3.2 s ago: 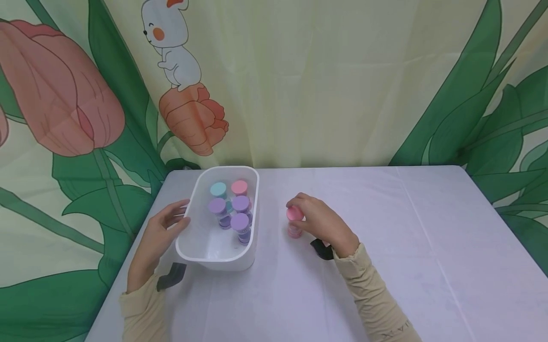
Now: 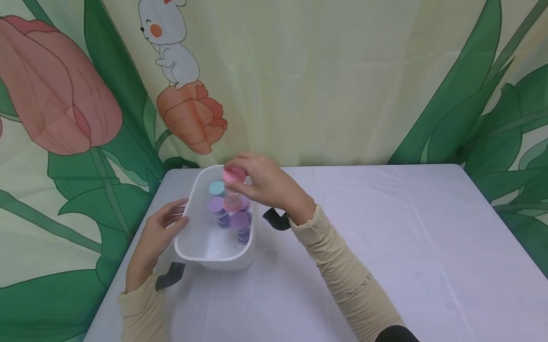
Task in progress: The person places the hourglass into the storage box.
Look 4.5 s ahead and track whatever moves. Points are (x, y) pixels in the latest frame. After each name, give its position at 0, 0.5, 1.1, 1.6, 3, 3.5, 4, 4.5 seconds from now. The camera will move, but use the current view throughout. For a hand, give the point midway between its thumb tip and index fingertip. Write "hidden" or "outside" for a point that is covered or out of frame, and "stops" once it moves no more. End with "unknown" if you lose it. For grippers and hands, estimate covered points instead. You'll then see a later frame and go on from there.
pink hourglass: (233, 188) (226, 190) (220, 199) (214, 206) (217, 225) stops
right hand: (228, 180) (218, 182) (212, 190) (205, 198) (208, 219) (211, 222) (206, 221) (208, 219)

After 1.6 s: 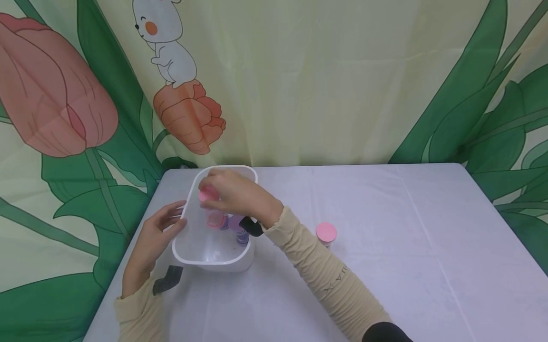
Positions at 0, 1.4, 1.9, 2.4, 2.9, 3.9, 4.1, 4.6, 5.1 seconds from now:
pink hourglass: (212, 208) (216, 227) stops
right hand: (203, 200) (207, 221) (210, 224) (205, 223) (207, 221) (238, 221) (247, 220) (274, 220) (294, 223)

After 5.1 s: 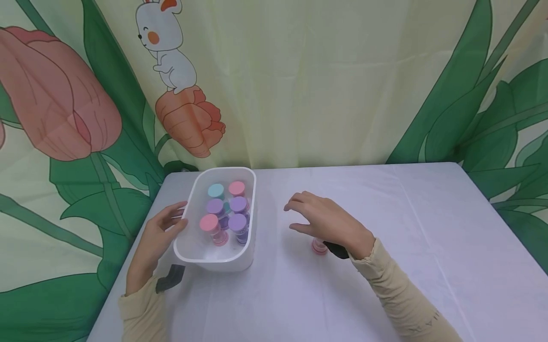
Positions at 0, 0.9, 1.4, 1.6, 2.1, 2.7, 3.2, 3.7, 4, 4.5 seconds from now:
pink hourglass: (320, 243) (320, 243) (321, 237) (321, 237) (315, 228) (299, 216) (283, 211) (270, 208) (259, 209) (249, 212)
right hand: (291, 221) (317, 230) (321, 233) (321, 234) (315, 225) (302, 215) (286, 211) (273, 208) (262, 208) (250, 210)

